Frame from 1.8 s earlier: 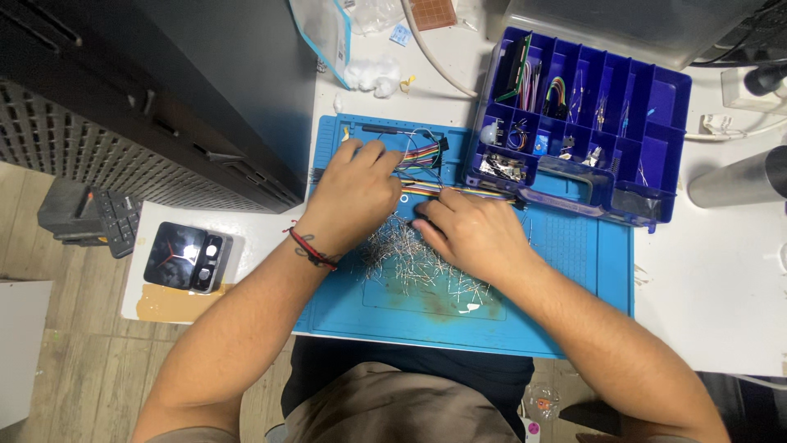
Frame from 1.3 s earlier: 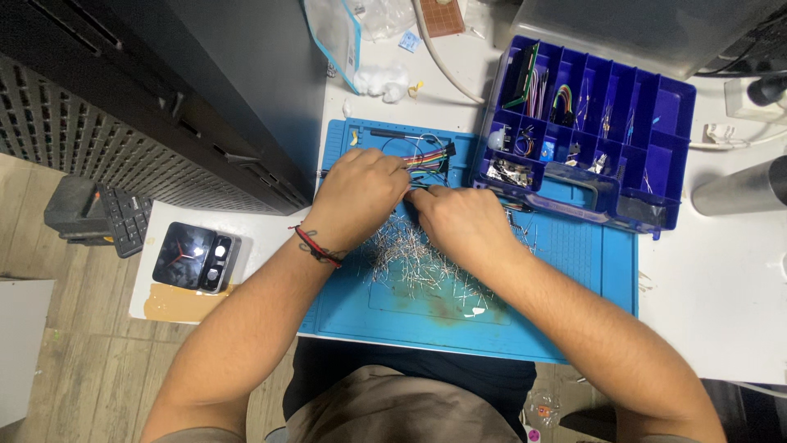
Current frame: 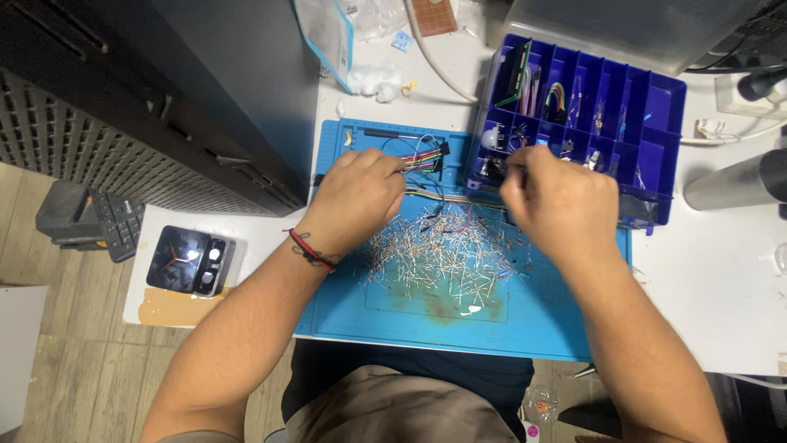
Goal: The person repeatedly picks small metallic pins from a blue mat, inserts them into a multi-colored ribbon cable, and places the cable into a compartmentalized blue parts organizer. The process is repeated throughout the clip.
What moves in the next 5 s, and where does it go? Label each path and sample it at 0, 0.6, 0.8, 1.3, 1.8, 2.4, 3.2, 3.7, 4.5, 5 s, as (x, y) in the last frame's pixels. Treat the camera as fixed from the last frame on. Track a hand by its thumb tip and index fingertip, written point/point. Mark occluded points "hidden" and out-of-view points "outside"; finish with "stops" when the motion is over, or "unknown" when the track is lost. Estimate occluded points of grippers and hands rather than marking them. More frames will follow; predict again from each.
small component with red and black wires: hidden hidden hidden hidden hidden (449, 225) (449, 217) (469, 220) (468, 224) (466, 218)
left hand: (402, 190)/(398, 189) (414, 188)/(402, 190) (416, 188)/(406, 190) (437, 266)/(448, 225) (429, 231)/(428, 225) (427, 211)/(421, 209) (433, 212)/(432, 197) (455, 221)/(468, 216) (458, 228)/(463, 218) (459, 226)/(470, 210)
right hand: (521, 171)/(521, 166) (546, 154)/(532, 139) (558, 158)/(544, 146) (520, 193)/(509, 183) (490, 215)/(479, 210) (455, 234)/(463, 235) (460, 223)/(460, 223) (478, 230)/(476, 228) (469, 243)/(461, 241) (474, 216)/(470, 219)

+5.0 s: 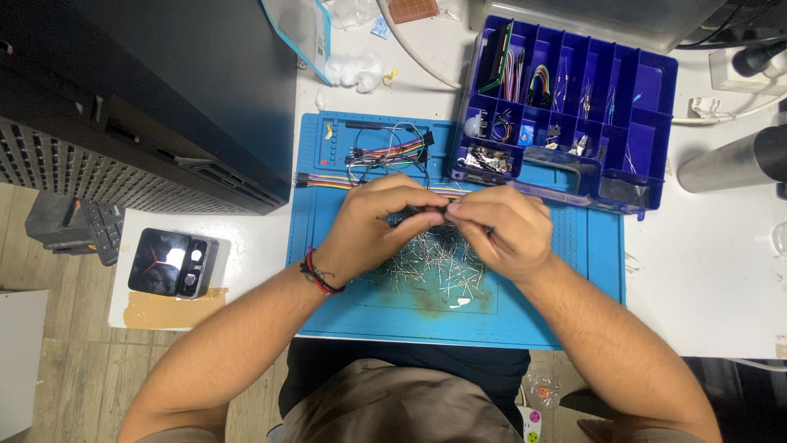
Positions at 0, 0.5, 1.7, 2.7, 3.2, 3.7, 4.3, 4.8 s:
left hand: (439, 219)/(448, 202) (434, 209)/(436, 206) (431, 217)/(436, 201) (442, 226)/(429, 219) (437, 215)/(429, 209) (439, 218)/(439, 212) (437, 210)/(442, 210) (432, 201)/(434, 199)
right hand: (454, 208)/(450, 212) (456, 196)/(446, 194) (457, 210)/(450, 216) (444, 213)/(446, 208) (443, 212)/(446, 207) (441, 217)/(444, 213) (441, 215)/(451, 208) (446, 212)/(448, 194)

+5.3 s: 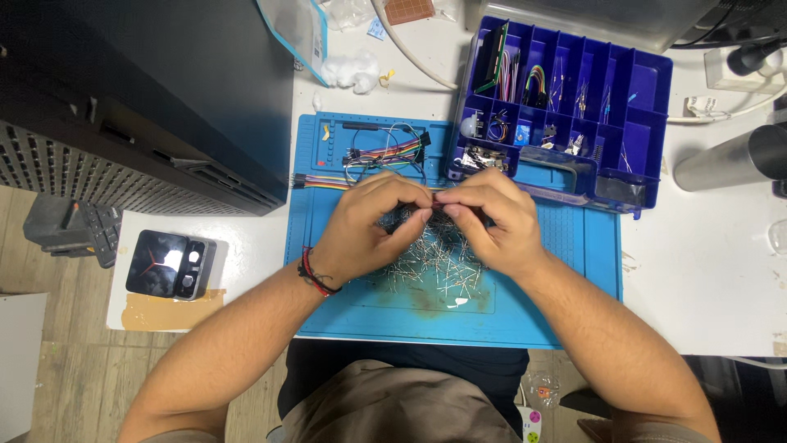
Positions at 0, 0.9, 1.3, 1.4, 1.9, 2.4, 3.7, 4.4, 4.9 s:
small component with red and black wires: (435, 203) (499, 121) (499, 121) (496, 124) stops
left hand: (430, 208)/(433, 207) (427, 204)/(434, 199) (427, 204)/(434, 199) (426, 203)/(433, 198) (429, 217)/(437, 215) (449, 231)/(457, 223) (431, 213)/(432, 210) (447, 230)/(446, 211) (433, 219)/(440, 219)
right hand: (446, 200)/(438, 195) (519, 119)/(515, 115) (516, 119)/(509, 115) (503, 122)/(505, 120) (487, 138)/(500, 123) (492, 167)/(492, 175) (443, 211)/(446, 207) (448, 213)/(452, 210) (444, 224)/(447, 226)

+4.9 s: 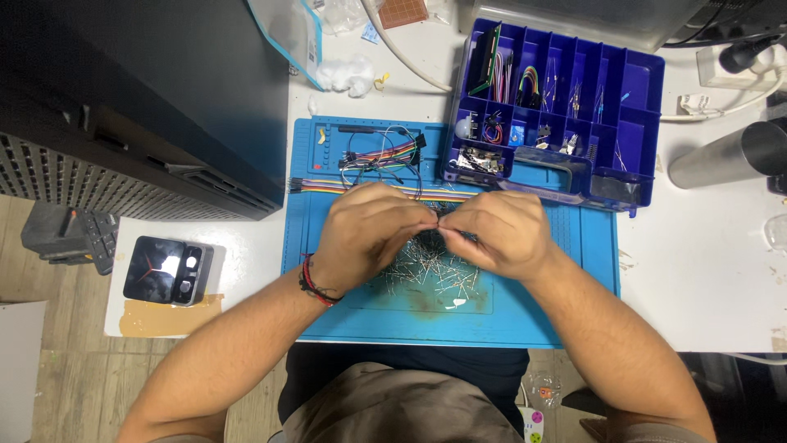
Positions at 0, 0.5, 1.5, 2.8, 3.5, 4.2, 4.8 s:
right hand: (440, 225)/(443, 227) (444, 222)/(446, 223) (445, 222)/(444, 224) (444, 209)/(446, 214) stops

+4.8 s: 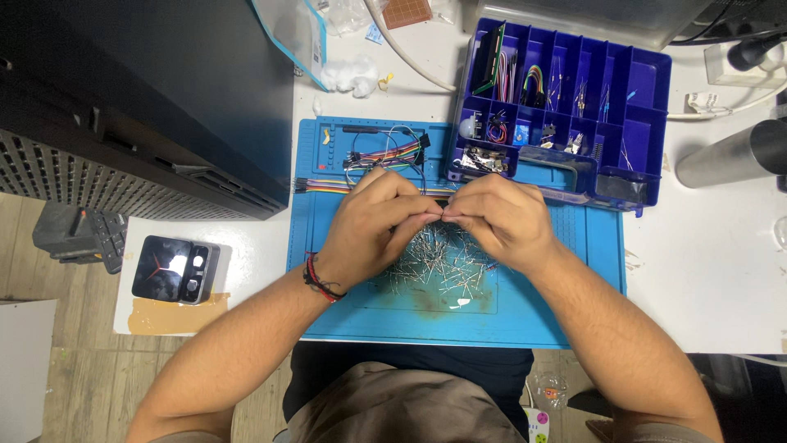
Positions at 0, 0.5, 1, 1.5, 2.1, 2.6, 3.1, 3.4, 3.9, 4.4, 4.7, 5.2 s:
small resistor with thin metal leads: (443, 215) (447, 209) (583, 79) hidden hidden hidden hidden hidden hidden hidden hidden hidden
left hand: (433, 212)/(438, 209) (431, 207)/(435, 201) (425, 197)/(426, 178) (435, 228)/(442, 210) (435, 238)/(436, 218) (438, 237)/(437, 226) (444, 224)/(435, 219) (435, 214)/(438, 211) (440, 216)/(449, 203) (436, 214)/(440, 210) (435, 213)/(441, 212) (431, 206)/(439, 205)
right hand: (445, 207)/(445, 215) (457, 200)/(459, 207) (591, 91)/(593, 84) (542, 131)/(570, 157) (507, 168)/(531, 188) (487, 176)/(507, 190) (474, 189)/(478, 187) (452, 207)/(456, 199) (451, 208)/(455, 211) (448, 213)/(451, 214) (447, 215)/(448, 216) (457, 205)/(458, 212)

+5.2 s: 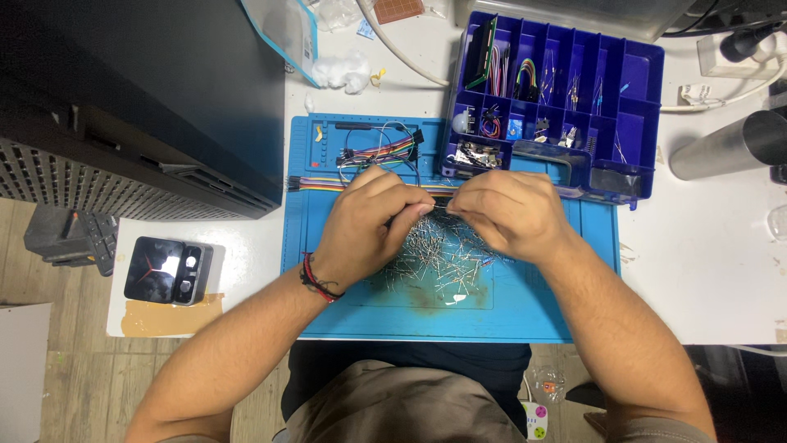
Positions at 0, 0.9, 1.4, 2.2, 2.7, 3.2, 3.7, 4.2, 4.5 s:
right hand: (450, 202)/(452, 208) (444, 207)/(447, 212) (435, 209)/(444, 212) (444, 206)/(442, 202) (444, 207)/(445, 209) (443, 202)/(447, 208) (458, 198)/(466, 185) (450, 199)/(452, 205) (449, 200)/(449, 198)

